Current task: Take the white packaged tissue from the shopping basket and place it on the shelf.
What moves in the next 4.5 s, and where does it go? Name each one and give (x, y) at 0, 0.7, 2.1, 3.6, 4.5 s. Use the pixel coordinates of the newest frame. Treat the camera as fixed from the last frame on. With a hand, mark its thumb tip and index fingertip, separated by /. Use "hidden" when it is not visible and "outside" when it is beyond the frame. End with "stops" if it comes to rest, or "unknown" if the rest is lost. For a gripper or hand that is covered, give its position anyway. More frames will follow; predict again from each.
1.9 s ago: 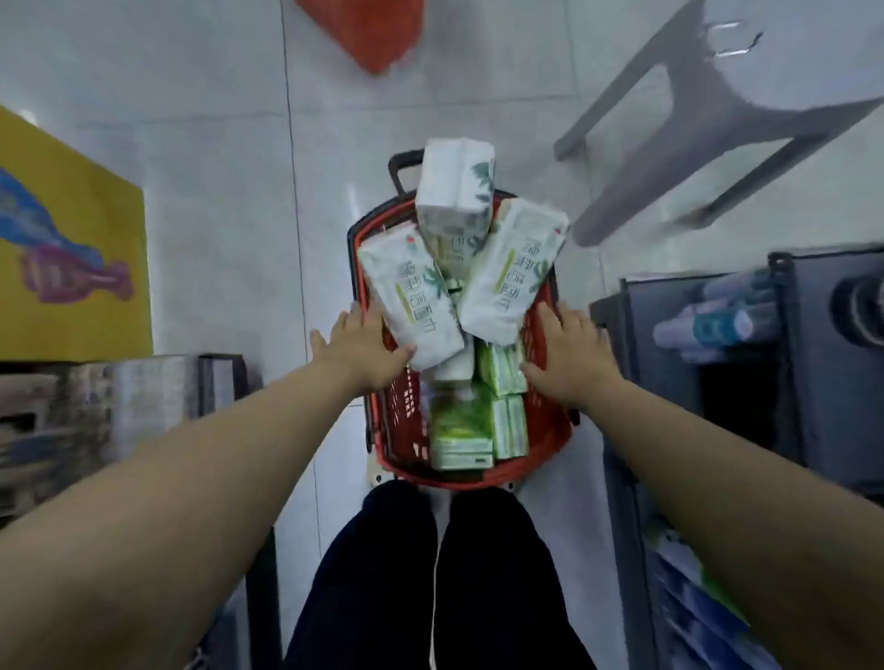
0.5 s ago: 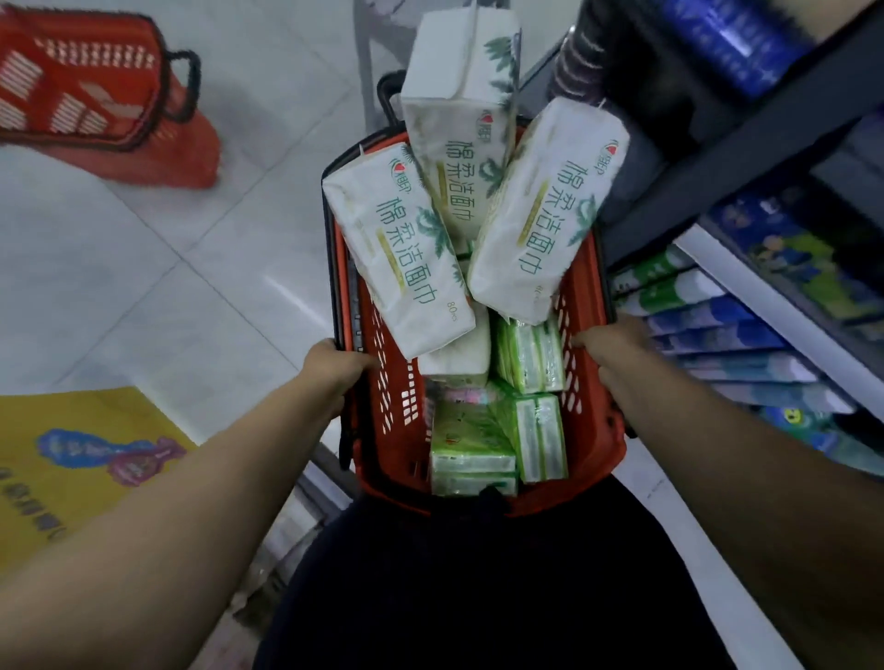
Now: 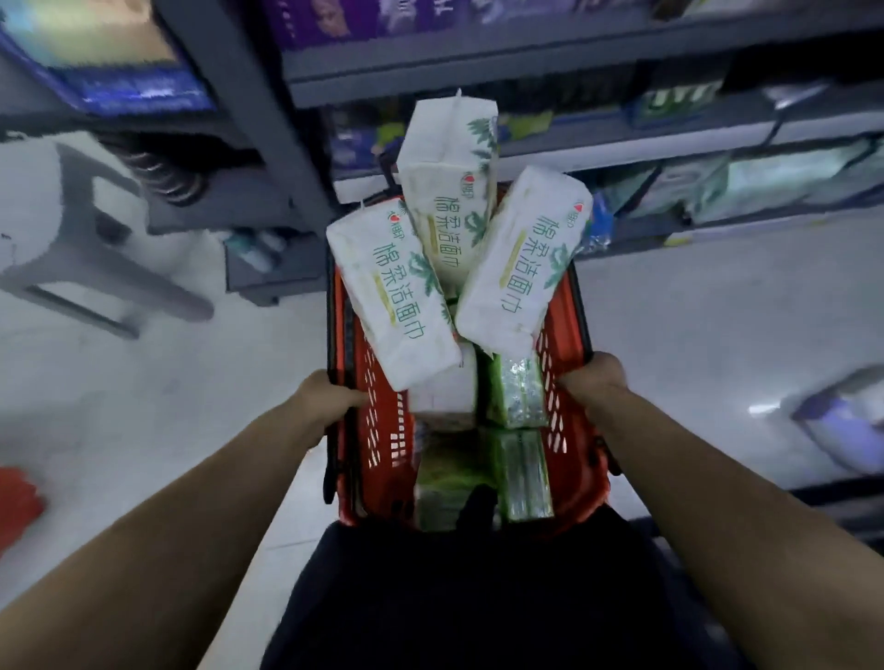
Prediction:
red shopping basket: (466, 373) outside outside outside outside
white tissue pack with green print: (395, 293) outside outside outside outside
white tissue pack with green print: (525, 260) outside outside outside outside
white tissue pack with green print: (450, 187) outside outside outside outside
left hand: (373, 406)/(369, 392) (819, 271)/(787, 252) outside outside outside
right hand: (565, 379)/(570, 374) outside outside outside outside

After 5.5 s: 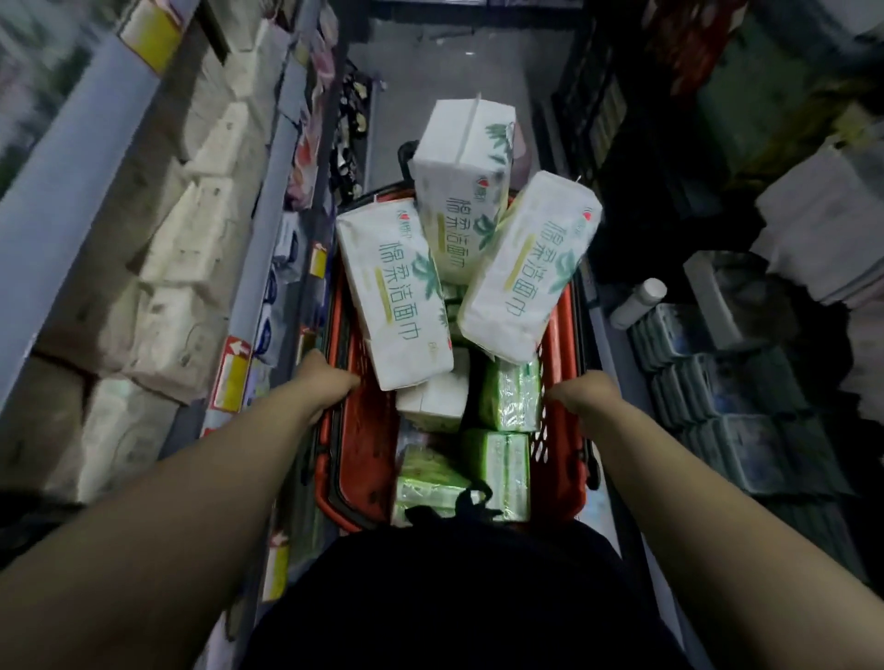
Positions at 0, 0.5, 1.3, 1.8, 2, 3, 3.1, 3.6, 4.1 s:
red shopping basket: (456, 373) (458, 234) (462, 237) (458, 253) stops
white tissue pack with green print: (395, 293) (420, 133) (436, 167) (434, 196) (436, 193) (443, 175) (442, 163) (405, 49) outside
white tissue pack with green print: (529, 267) (517, 73) (492, 117) (482, 156) (486, 146) (486, 146) (486, 146) (486, 146) hidden
white tissue pack with green print: (464, 187) (480, 6) (469, 83) (459, 121) (459, 113) (459, 113) (459, 113) (459, 113) hidden
left hand: (354, 383)/(338, 366) (403, 185)/(382, 186) (420, 192)/(411, 193) (429, 221)/(422, 226) (431, 203)/(416, 208) (416, 161)/(408, 166) (418, 148)/(410, 157) (381, 15)/(349, 51) outside
right hand: (553, 395)/(569, 393) (525, 175)/(541, 194) unknown

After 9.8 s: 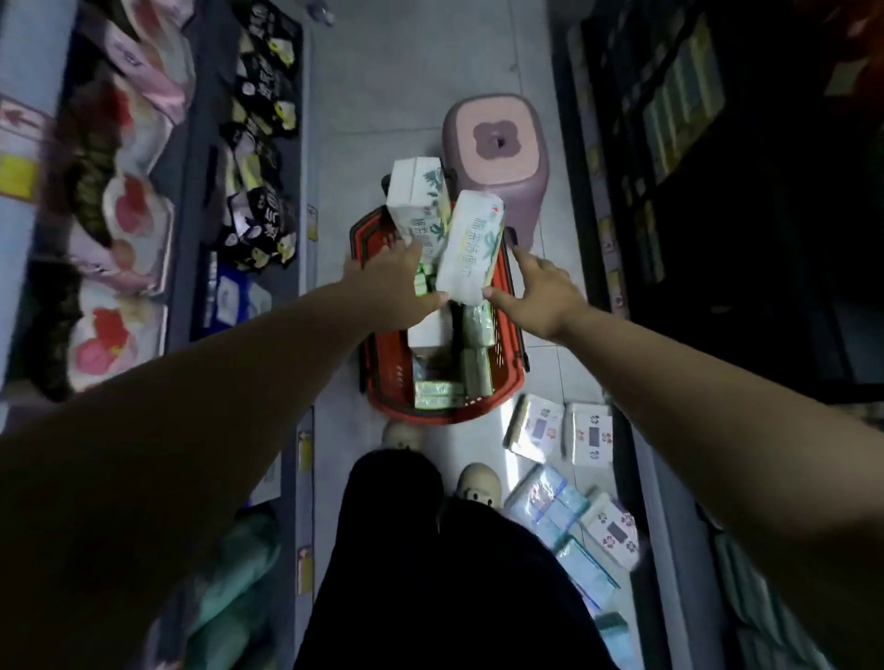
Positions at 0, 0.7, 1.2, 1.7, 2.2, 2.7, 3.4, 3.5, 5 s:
white tissue pack with green print: (470, 247) (472, 243) (469, 231) (470, 293) (308, 643) hidden hidden hidden hidden
left hand: (450, 294)/(420, 232) (470, 248)/(466, 246) (475, 239)/(444, 249) (351, 262)/(363, 276) outside/(171, 546) unknown
right hand: (486, 288)/(514, 240) (470, 247)/(473, 249) (501, 250)/(492, 264) (533, 310)/(531, 280) (426, 533)/(430, 497) unknown

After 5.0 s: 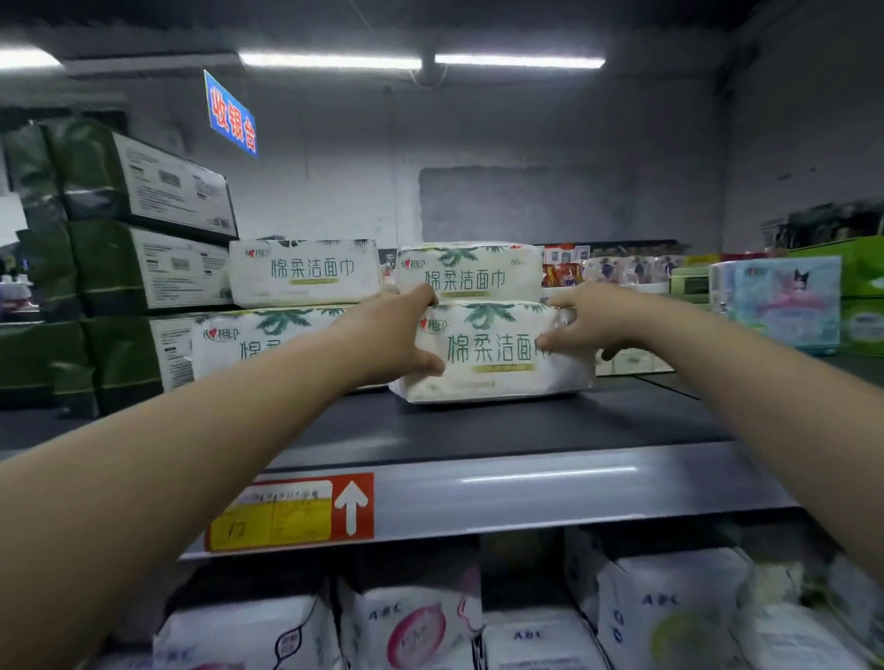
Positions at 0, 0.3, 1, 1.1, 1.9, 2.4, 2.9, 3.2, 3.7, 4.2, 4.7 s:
white tissue pack with green print: (490, 351) (516, 349) (477, 347) (477, 347) stops
left hand: (447, 369)/(434, 303) (459, 350)/(458, 295) (418, 346)/(412, 304) (416, 346)/(410, 307) outside unknown
right hand: (530, 345)/(536, 315) (572, 335)/(571, 316) (523, 333)/(530, 314) (522, 340)/(530, 309) outside unknown

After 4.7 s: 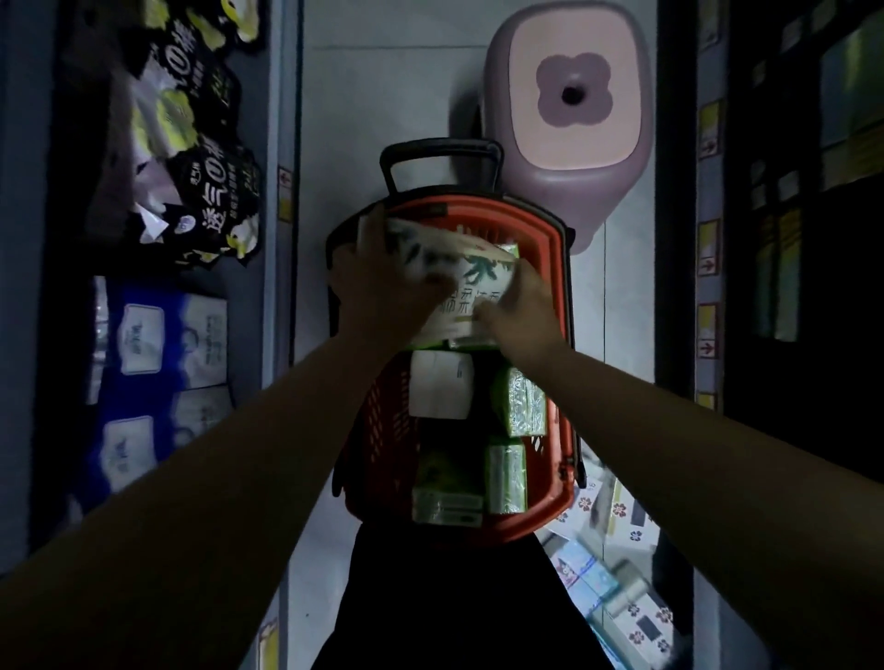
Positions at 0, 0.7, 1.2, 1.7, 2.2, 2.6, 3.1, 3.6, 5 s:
white tissue pack with green print: (442, 280) (421, 410) hidden hidden hidden hidden hidden hidden hidden
left hand: (456, 280)/(388, 211) outside/(187, 603) unknown
right hand: (465, 304)/(488, 267) (550, 665)/(547, 621) unknown

